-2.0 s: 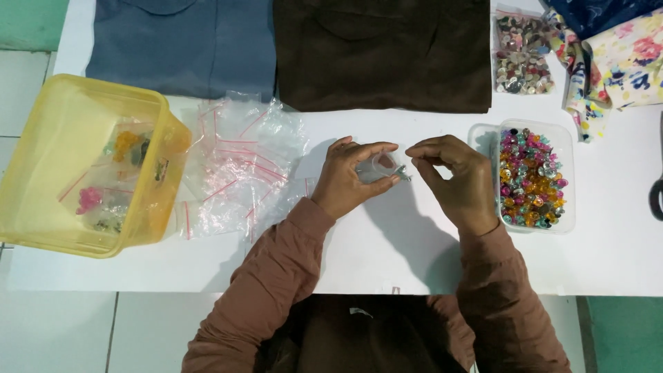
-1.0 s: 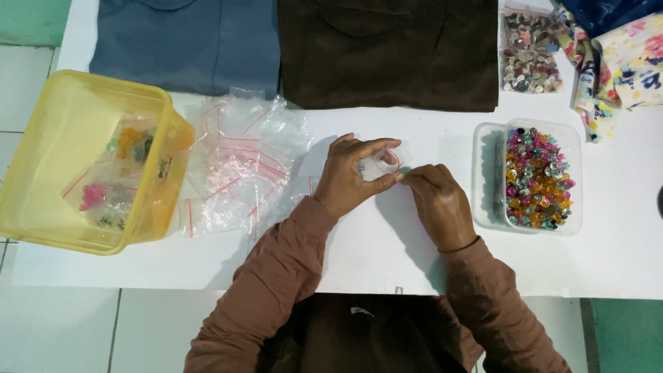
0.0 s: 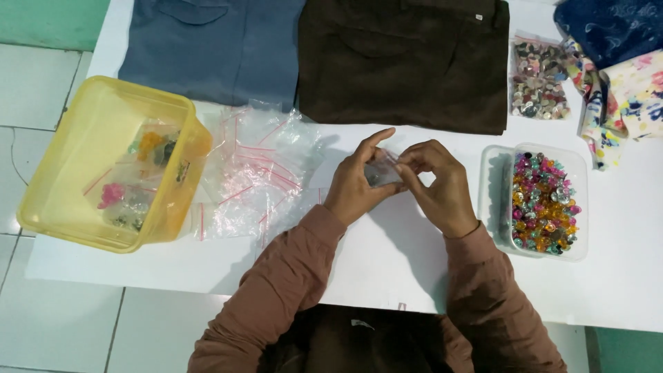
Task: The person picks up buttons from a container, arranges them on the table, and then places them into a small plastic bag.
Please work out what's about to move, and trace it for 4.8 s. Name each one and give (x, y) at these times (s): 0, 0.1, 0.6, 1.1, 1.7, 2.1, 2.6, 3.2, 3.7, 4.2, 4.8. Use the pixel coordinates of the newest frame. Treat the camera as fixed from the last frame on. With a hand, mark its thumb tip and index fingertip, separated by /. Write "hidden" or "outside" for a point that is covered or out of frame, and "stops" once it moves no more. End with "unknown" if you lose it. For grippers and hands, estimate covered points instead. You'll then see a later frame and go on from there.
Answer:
small clear zip bag: (381, 169) (389, 165) (394, 170) (394, 170) (399, 160) (400, 165) (392, 171) (390, 163) (406, 153) (375, 145) (105, 164)
left hand: (405, 189)/(391, 130) (401, 184)/(390, 130) (396, 161)/(396, 152) (396, 158)/(398, 158) (415, 182)/(398, 140) (395, 161)/(399, 163) (396, 159)/(396, 157) (385, 147)/(394, 146) (401, 173)/(397, 152) (360, 170)/(354, 138) (84, 186)/(43, 154)
right hand: (397, 166)/(400, 161) (409, 157)/(412, 152) (405, 152)/(404, 148) (404, 160)/(405, 161) (422, 148)/(413, 150) (417, 151)/(419, 141) (404, 161)/(405, 161) (403, 160)/(402, 150) (430, 148)/(426, 142) (393, 141)/(405, 137) (122, 153)/(92, 130)

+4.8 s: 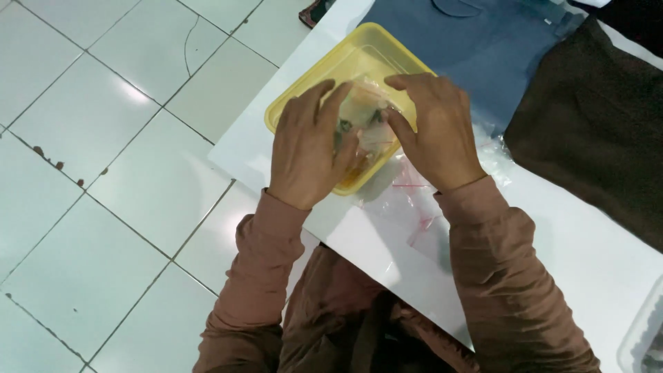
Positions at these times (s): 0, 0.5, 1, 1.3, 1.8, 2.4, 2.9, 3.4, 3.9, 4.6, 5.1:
left hand: (354, 127)/(347, 85) (363, 145)/(361, 138) (399, 138)/(412, 116) (535, 251)/(564, 221) (547, 272)/(569, 240) outside outside outside outside outside outside
right hand: (390, 113)/(389, 83) (379, 117)/(382, 98) (482, 200)/(488, 182) (512, 203)/(517, 187) outside outside outside outside outside outside outside

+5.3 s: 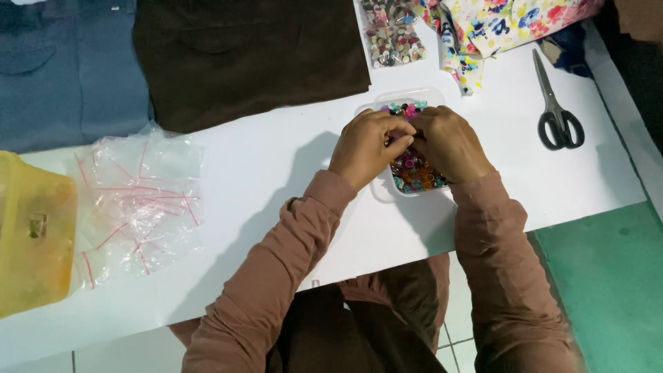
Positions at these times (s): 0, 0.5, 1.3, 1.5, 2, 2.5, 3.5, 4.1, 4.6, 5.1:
round silver button: hidden hidden hidden (338, 148) (305, 156) (273, 164) stops
left hand: (411, 139)/(411, 134) (410, 149)/(411, 153) (394, 142)/(394, 137) (333, 154)/(333, 150) (290, 159)/(288, 150) (401, 142)/(402, 153) (400, 123)/(405, 113) (401, 123)/(404, 113) (414, 153)/(417, 156) (404, 156)/(417, 129)
right hand: (413, 139)/(411, 131) (434, 134)/(431, 118) (433, 134)/(433, 121) (370, 162)/(365, 150) (338, 167)/(329, 158) (431, 123)/(423, 117) (416, 131)/(408, 121) (425, 133)/(424, 121) (448, 149)/(443, 142) (434, 153)/(431, 145)

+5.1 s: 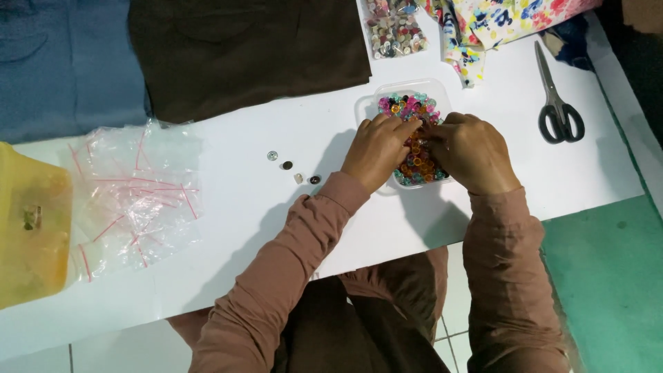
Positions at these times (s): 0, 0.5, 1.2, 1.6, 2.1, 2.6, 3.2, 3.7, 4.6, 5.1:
round silver button: (298, 178) (298, 178) (298, 178) (298, 178) (298, 178) (288, 170) (281, 169) stops
round silver button: hidden hidden hidden (254, 161) (261, 162) hidden hidden hidden (268, 165) (268, 165)
left hand: (404, 149)/(417, 121) (402, 147)/(416, 120) (352, 151)/(355, 123) (264, 163)/(267, 141) (286, 183)/(272, 135) (293, 177)/(286, 140) (281, 169)/(277, 167) (276, 174)/(272, 170) (279, 174)/(274, 145) (277, 175)/(274, 148)
right hand: (433, 145)/(430, 137) (430, 145)/(429, 136) (399, 141)/(393, 127) (293, 146)/(288, 141) (293, 156)/(282, 146) (291, 157)/(283, 149) (292, 161)/(288, 155) (294, 176)/(298, 164) (296, 166)/(294, 163) (284, 171)/(284, 165)

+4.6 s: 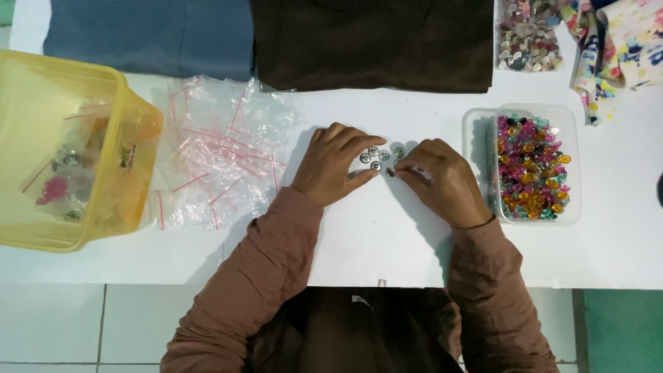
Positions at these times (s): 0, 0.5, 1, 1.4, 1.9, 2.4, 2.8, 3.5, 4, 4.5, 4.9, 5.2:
left hand: (375, 171)/(381, 140) (373, 171)/(380, 143) (372, 171)/(378, 144) (372, 171)/(380, 143) (371, 169)/(380, 142) (364, 172)/(373, 131) (362, 171)/(372, 130) (377, 174)/(389, 137) (380, 173)/(394, 143) (334, 129)/(332, 101) (349, 144)/(353, 124) (285, 120)/(270, 97)
right hand: (399, 169)/(399, 165) (387, 171)/(391, 166) (388, 167)/(391, 167) (397, 162)/(394, 158) (385, 165)/(380, 151) (373, 175)/(359, 158) (372, 175)/(362, 156) (401, 178)/(394, 147) (400, 170)/(394, 150) (394, 174)/(388, 153) (396, 163)/(393, 156) (399, 161)/(394, 150)

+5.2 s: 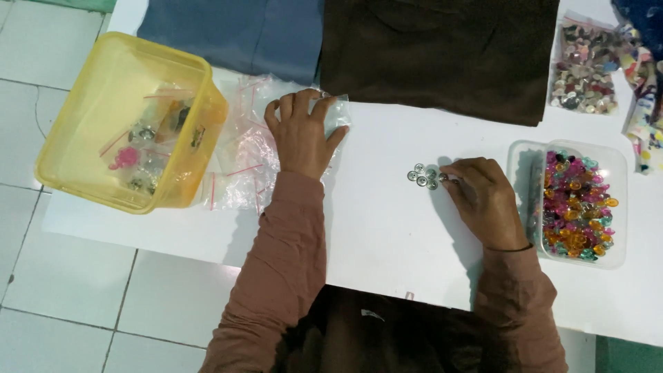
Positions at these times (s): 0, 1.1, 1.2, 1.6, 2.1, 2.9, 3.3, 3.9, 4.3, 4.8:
small clear zip bag: (331, 116) (415, 126) (418, 135) (416, 143) (408, 150) (413, 148) (400, 157) (395, 154) (392, 155) (393, 145)
left hand: (340, 126)/(332, 103) (396, 127)/(402, 122) (398, 130)/(406, 126) (401, 137)/(407, 136) (408, 151)/(402, 146) (399, 147)/(401, 146) (394, 172)/(405, 143) (402, 165)/(411, 133) (401, 163)/(410, 135) (405, 156)/(408, 127)
right hand: (447, 179)/(444, 168) (404, 157)/(416, 135) (401, 159)/(412, 130) (406, 159)/(437, 112) (412, 154)/(415, 146) (416, 153)/(423, 151) (404, 173)/(412, 163) (398, 164)/(399, 153) (403, 164)/(399, 157) (451, 148)/(447, 137)

